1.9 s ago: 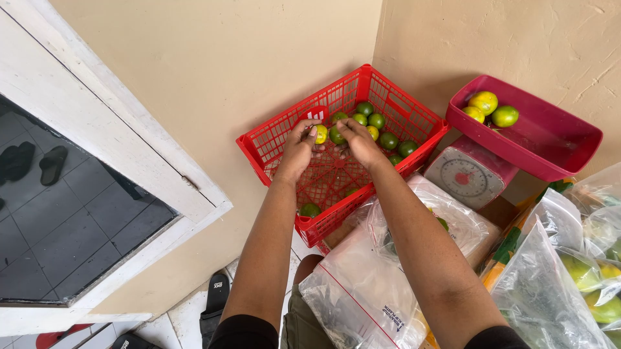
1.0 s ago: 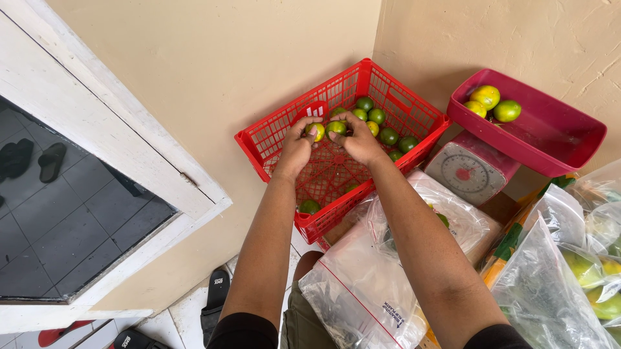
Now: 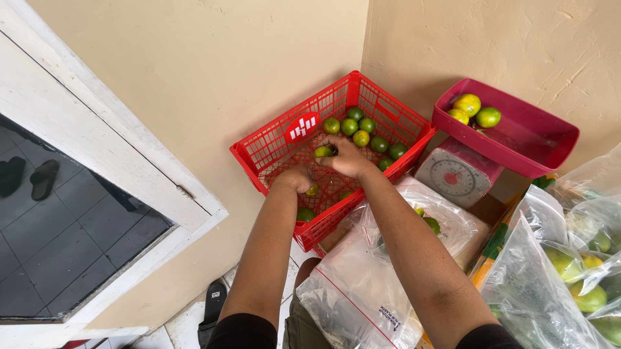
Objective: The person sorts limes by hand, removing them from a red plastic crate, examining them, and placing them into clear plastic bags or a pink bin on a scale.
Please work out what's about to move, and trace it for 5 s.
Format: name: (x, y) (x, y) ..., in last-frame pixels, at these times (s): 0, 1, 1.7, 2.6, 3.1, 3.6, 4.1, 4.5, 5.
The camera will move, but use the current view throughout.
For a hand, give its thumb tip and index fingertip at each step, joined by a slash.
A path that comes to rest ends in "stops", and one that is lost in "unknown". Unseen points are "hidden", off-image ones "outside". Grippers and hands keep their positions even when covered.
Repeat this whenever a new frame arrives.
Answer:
small yellow lime: (311, 189) (314, 183) (314, 183) (314, 183) (314, 183) (316, 182) (318, 182) (318, 166) (313, 159)
light green lime: (324, 152) (429, 107) (454, 123) (474, 128) stops
dark green lime: (385, 164) (385, 164) (385, 164) (385, 164) (385, 164) (385, 164) (385, 164) (368, 159) (347, 152)
left hand: (311, 188)/(313, 182) (408, 128)/(410, 97) (424, 127)/(432, 123) (403, 128)/(419, 112) (321, 146)/(327, 135) (321, 185)/(323, 176) (317, 190)/(318, 176) (322, 175)/(318, 161) (320, 169)/(320, 156)
right hand: (317, 159)/(316, 148) (414, 105)/(417, 96) (447, 120)/(456, 116) (472, 92)/(468, 88) (357, 116)/(353, 111) (342, 191)/(342, 172) (351, 173)/(355, 148) (352, 169)/(356, 160) (349, 185)/(350, 171)

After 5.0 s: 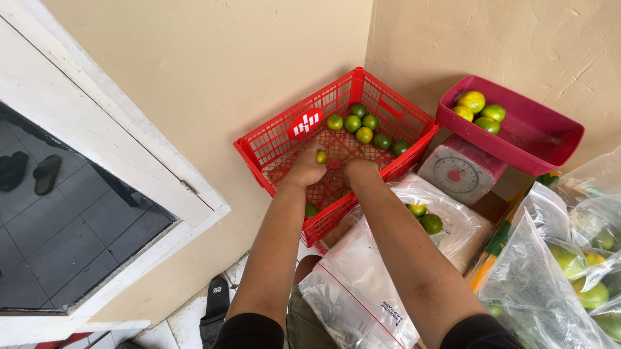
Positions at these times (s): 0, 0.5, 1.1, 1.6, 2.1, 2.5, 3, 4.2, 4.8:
small yellow lime: (320, 156) (313, 137) (312, 134) (308, 131) (303, 130) (307, 136) (309, 147) (314, 182) (314, 182)
dark green lime: (352, 150) (331, 143) (332, 135) (328, 131) (325, 131) (329, 133) (333, 132) (417, 116) (511, 117)
left hand: (325, 166)/(324, 153) (309, 131)/(317, 124) (309, 128)/(315, 119) (307, 124)/(312, 118) (308, 126)/(301, 119) (310, 131)/(315, 122) (320, 153)/(313, 143) (405, 136)/(406, 104) (477, 139)/(478, 114)
right hand: (353, 183)/(354, 169) (321, 155)/(322, 137) (325, 137)/(325, 119) (318, 138)/(322, 119) (319, 135)/(325, 120) (321, 133)/(321, 123) (321, 135)/(328, 125) (412, 107)/(412, 100) (504, 114)/(519, 109)

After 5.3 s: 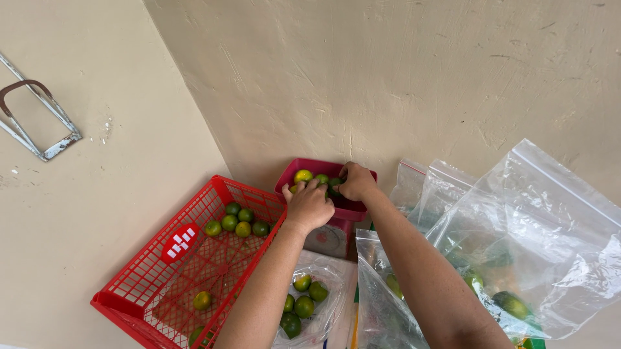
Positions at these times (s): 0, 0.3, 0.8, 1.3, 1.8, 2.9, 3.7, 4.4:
small yellow lime: (202, 301) (202, 301) (202, 301) (202, 301) (202, 301) (212, 296) (187, 256) (189, 256)
dark green lime: (336, 184) (336, 181) (337, 182) (330, 188) (320, 197) stops
yellow-green lime: (255, 278) (255, 278) (255, 278) (255, 278) (255, 278) hidden (223, 243) (220, 242)
left hand: (327, 201)/(325, 186) (328, 199)/(325, 185) (328, 199)/(326, 186) (298, 194)/(302, 177) (214, 256)/(215, 242) (221, 293)/(223, 278) (191, 251)/(196, 237) (195, 248)/(201, 234)
right hand: (334, 187)/(341, 178) (340, 181)/(343, 174) (336, 188)/(342, 177) (323, 162)/(328, 157) (229, 231)/(226, 225) (240, 287)/(244, 277) (223, 233)/(219, 234) (217, 246)/(215, 233)

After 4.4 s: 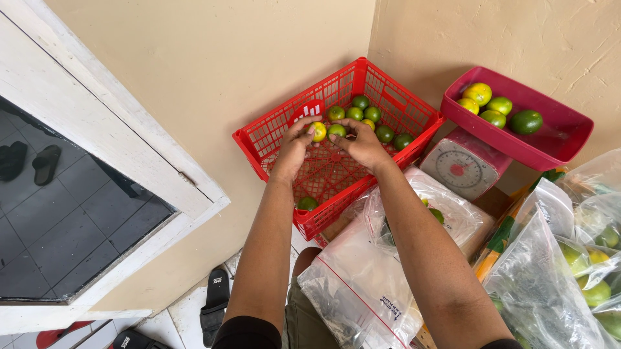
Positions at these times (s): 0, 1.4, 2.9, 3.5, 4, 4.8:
small yellow lime: (316, 131) (320, 132) (307, 179) stops
yellow-green lime: (337, 132) (341, 134) (442, 93) (472, 125) (462, 131) (497, 136)
left hand: (312, 128)/(320, 116) (314, 124)/(323, 120) (424, 122)/(427, 96) (473, 146)/(466, 122) (462, 152)/(457, 129) (316, 115)/(315, 114)
right hand: (331, 135)/(331, 122) (326, 142)/(332, 123) (429, 95)/(443, 80) (470, 126)/(480, 118) (463, 132)/(466, 126) (364, 94)/(363, 87)

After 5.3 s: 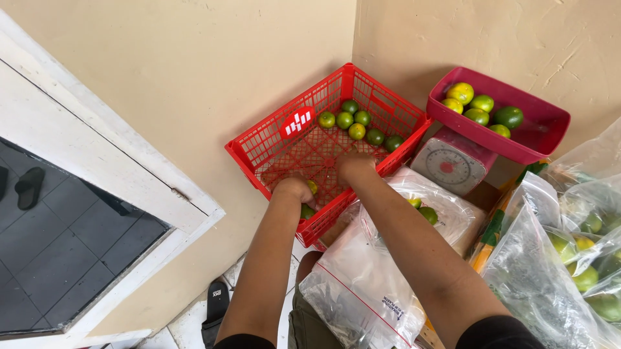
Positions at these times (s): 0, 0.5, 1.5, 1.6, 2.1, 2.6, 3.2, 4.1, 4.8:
small yellow lime: (310, 187) (311, 186) (320, 147) (318, 145) (315, 138) (318, 139) (324, 146) (324, 169) (324, 169)
large green lime: (307, 211) (302, 209) (300, 149) (297, 148) (294, 144) (294, 140) (297, 141) (308, 140) (477, 91)
left hand: (320, 213)/(304, 189) (311, 206)/(301, 189) (300, 127)/(296, 141) (294, 127)/(299, 138) (286, 135)/(298, 125) (288, 128)/(295, 125) (293, 130)/(298, 125) (315, 127)/(312, 125) (457, 100)/(456, 82)
right hand: (347, 184)/(348, 164) (319, 199)/(305, 178) (321, 138)/(313, 136) (322, 133)/(311, 128) (310, 142)/(310, 130) (316, 133)/(314, 130) (324, 139)/(316, 139) (316, 138)/(311, 125) (465, 95)/(482, 80)

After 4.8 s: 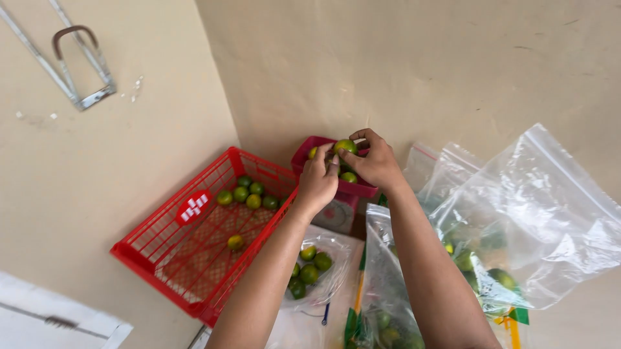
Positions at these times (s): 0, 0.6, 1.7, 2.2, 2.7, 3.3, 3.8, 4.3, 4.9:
small yellow lime: (236, 242) (236, 242) (236, 242) (236, 242) (231, 232) (225, 219) (217, 206) (221, 203) (225, 197)
large green lime: (344, 149) (364, 170) hidden (363, 164) stops
left hand: (335, 158)/(332, 144) (354, 183)/(356, 170) (311, 165)/(316, 154) (239, 229)/(244, 220) (239, 240)/(240, 236) (234, 222)/(237, 218) (220, 197)/(229, 199) (226, 200)/(230, 194) (227, 196)/(232, 189)
right hand: (341, 152)/(351, 139) (370, 178)/(366, 163) (346, 153)/(335, 142) (253, 233)/(241, 223) (264, 254)/(251, 239) (234, 236)/(235, 215) (229, 205)/(230, 197) (232, 198)/(232, 194) (233, 198)/(236, 189)

